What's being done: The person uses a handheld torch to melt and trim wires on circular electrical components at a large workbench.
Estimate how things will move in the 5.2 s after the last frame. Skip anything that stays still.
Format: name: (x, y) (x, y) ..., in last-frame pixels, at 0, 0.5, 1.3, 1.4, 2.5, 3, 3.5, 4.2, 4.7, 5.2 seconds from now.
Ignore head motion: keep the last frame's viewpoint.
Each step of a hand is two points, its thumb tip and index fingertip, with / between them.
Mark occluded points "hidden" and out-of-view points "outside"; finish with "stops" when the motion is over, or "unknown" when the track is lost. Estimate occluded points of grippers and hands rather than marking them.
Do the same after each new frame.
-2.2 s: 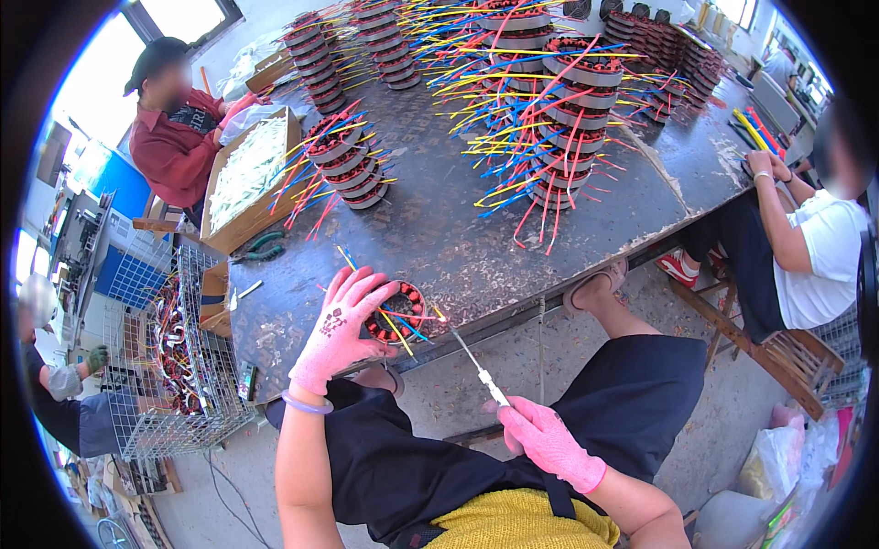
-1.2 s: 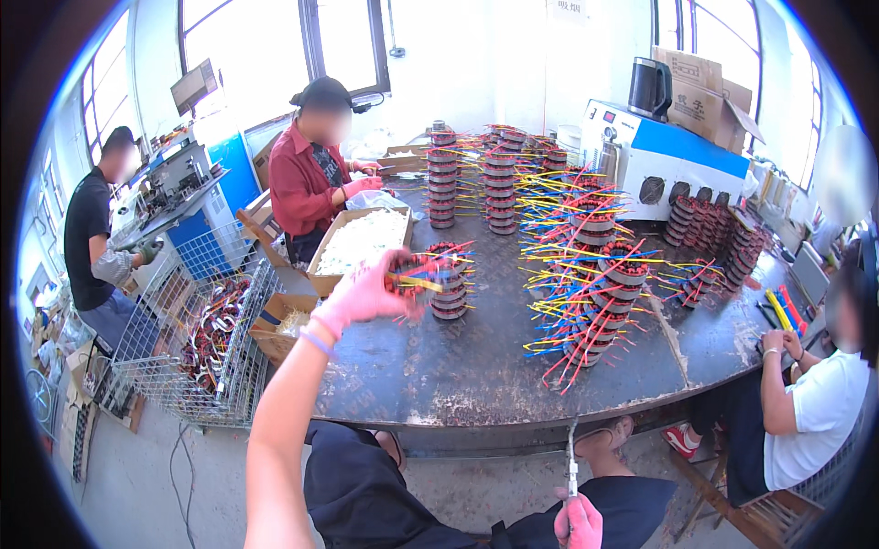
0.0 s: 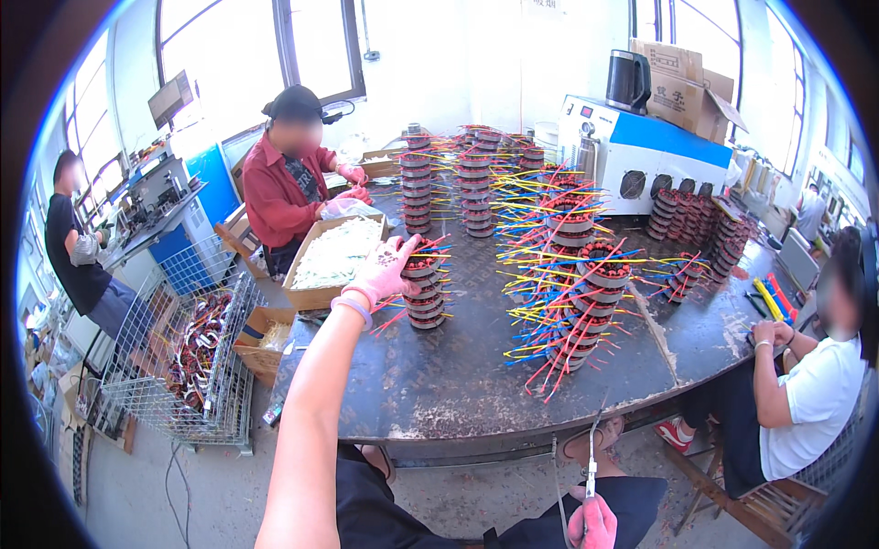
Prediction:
handheld gas torch: (591, 479) (591, 479) (594, 479) (593, 479) (607, 485) (614, 485) (620, 482) (620, 483) (614, 482) (621, 480)
round stator with colored wires: (606, 261) (606, 261) (606, 261) (606, 261) (606, 261) (606, 261) (585, 260) (579, 261) (564, 271) (591, 283)
tall stack of wired stators: (586, 320) (586, 320) (586, 320) (586, 320) (586, 320) (586, 320) (568, 316) (560, 318) (545, 327) (565, 337)
left hand: (415, 294)/(418, 236) (426, 289)/(414, 238) (418, 279)/(417, 239) (418, 278)/(416, 239) (547, 437)/(549, 399) (587, 377)/(536, 355) (581, 354)/(530, 329) (574, 363)/(533, 331) (561, 374)/(521, 336) (577, 394)/(574, 341)
right hand: (591, 497)/(579, 522) (591, 498)/(579, 522) (593, 496)/(581, 521) (593, 496)/(581, 521) (604, 503)/(584, 495) (615, 505)/(594, 496) (619, 501)/(598, 492) (620, 503)/(599, 497) (615, 503)/(593, 495) (621, 502)/(600, 494)

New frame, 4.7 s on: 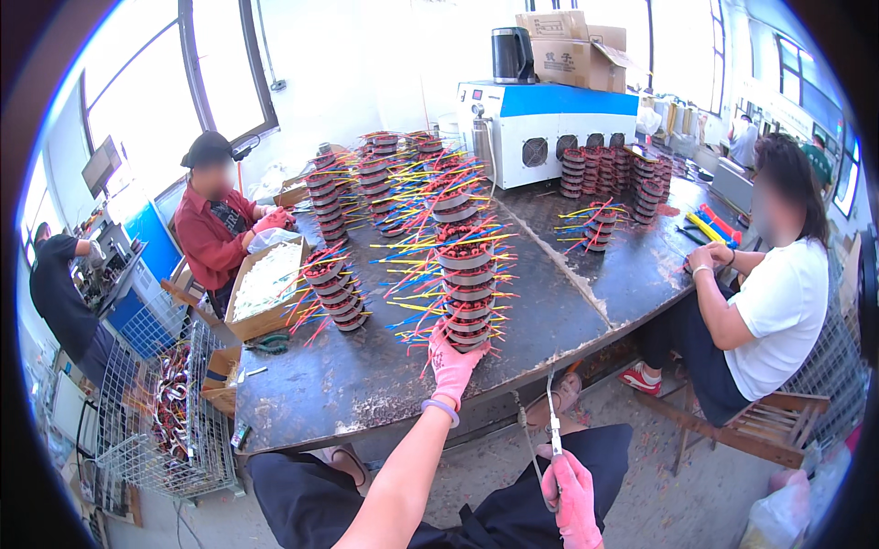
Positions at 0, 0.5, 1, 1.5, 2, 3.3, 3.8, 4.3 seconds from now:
handheld gas torch: (555, 435) (561, 431) (566, 437) (450, 469) (438, 468) (444, 469) (440, 475) (425, 483)
round stator with colored wires: (466, 247) (464, 248) (462, 226) (342, 397) (353, 405) stops
left hand: (490, 345)/(443, 318) (474, 354)/(465, 305) (466, 272)/(445, 201) (358, 426)/(340, 372) (384, 429)/(355, 376) (372, 421)/(358, 375) (374, 431)/(353, 370) (352, 430)/(346, 377)
right hand: (560, 455)/(539, 452) (567, 453)/(546, 450) (568, 459)/(547, 454) (457, 488)/(447, 487) (443, 481)/(433, 484) (451, 482)/(440, 487) (444, 492)/(437, 492) (430, 499)/(424, 501)

